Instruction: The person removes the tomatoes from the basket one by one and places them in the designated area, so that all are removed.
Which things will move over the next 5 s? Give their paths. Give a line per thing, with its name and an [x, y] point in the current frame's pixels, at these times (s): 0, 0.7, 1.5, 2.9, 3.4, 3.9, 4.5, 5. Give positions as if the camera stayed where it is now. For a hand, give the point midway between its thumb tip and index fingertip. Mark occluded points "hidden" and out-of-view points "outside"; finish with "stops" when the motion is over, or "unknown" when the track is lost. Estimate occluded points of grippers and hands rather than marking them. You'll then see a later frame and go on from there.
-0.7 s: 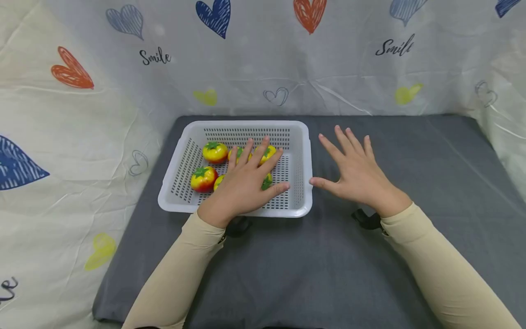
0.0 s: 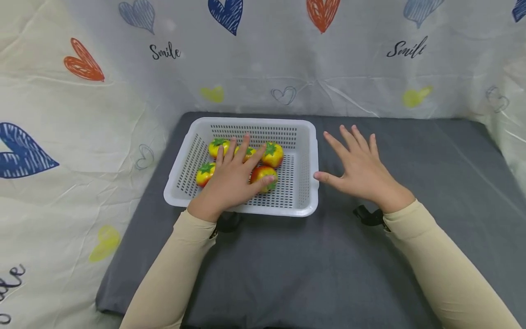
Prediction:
left hand: [266, 161] [241, 161] [201, 163] [193, 167] stops
right hand: [319, 154] [314, 148] [299, 138] [255, 143] [249, 151] [250, 165] [253, 175] [252, 179]

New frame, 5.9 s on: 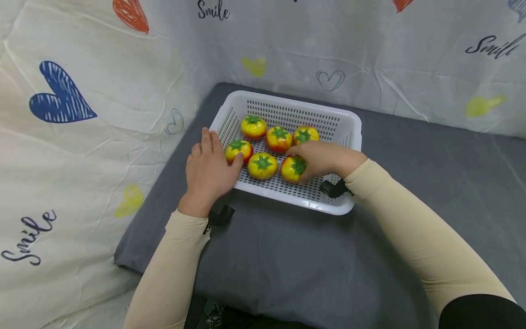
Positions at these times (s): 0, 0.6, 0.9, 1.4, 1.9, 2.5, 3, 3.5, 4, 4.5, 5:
yellow-red tomato: [293, 169] [294, 169] [295, 166] [297, 161] [306, 155] [320, 146] [331, 144] [342, 138] [354, 134] [370, 130] [385, 129]
right hand: [291, 170] [290, 169] [290, 169] [293, 162] [302, 155] [315, 147] [327, 146] [338, 138] [351, 133] [366, 130] [379, 126]

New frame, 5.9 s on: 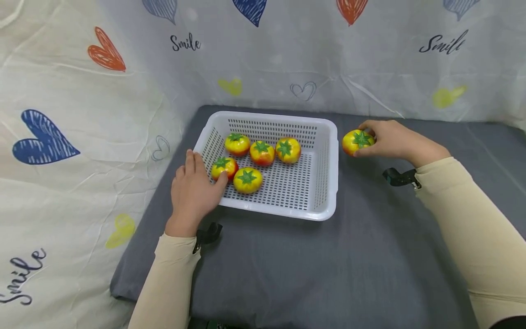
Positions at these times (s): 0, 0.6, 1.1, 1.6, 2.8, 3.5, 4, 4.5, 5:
yellow-red tomato: [358, 143] [355, 148] [355, 151] stops
right hand: [354, 142] [352, 148] [353, 150] [351, 151] [354, 145] [349, 138] [343, 125] [332, 121] [317, 121]

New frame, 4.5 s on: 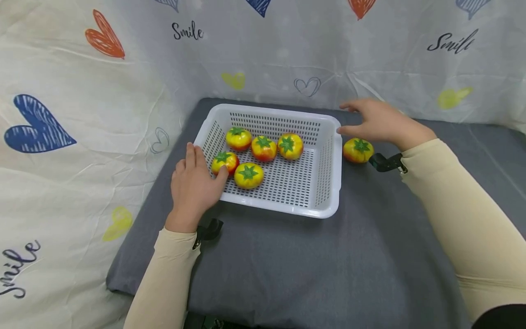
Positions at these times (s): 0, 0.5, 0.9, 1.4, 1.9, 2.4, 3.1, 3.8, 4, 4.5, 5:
yellow-red tomato: [290, 146] [290, 146] [290, 146] [290, 146] [290, 146] [290, 146] [290, 147] [291, 148] [293, 145] [297, 142] [302, 143]
right hand: [337, 118] [322, 117] [307, 120] [295, 124] [286, 131] [283, 140] [285, 148] [287, 146] [289, 143] [293, 142] [299, 143]

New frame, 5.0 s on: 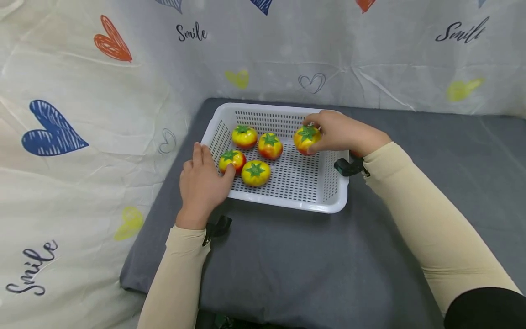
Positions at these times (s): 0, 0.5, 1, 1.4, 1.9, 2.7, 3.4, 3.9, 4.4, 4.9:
yellow-red tomato: [307, 140] [314, 141] [320, 139] [329, 133] [338, 128] [358, 125] [374, 129] [392, 135] [400, 139] [403, 144]
right hand: [304, 140] [310, 141] [316, 139] [324, 133] [333, 128] [353, 123] [367, 127] [388, 133] [396, 137] [400, 141]

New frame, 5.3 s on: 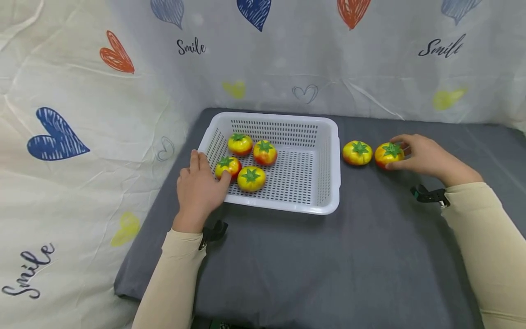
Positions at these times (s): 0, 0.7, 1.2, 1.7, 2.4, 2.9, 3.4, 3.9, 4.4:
right hand: [387, 154] [385, 154] [387, 153] [384, 152] [378, 151] [372, 147] [367, 143] [356, 143] [347, 142]

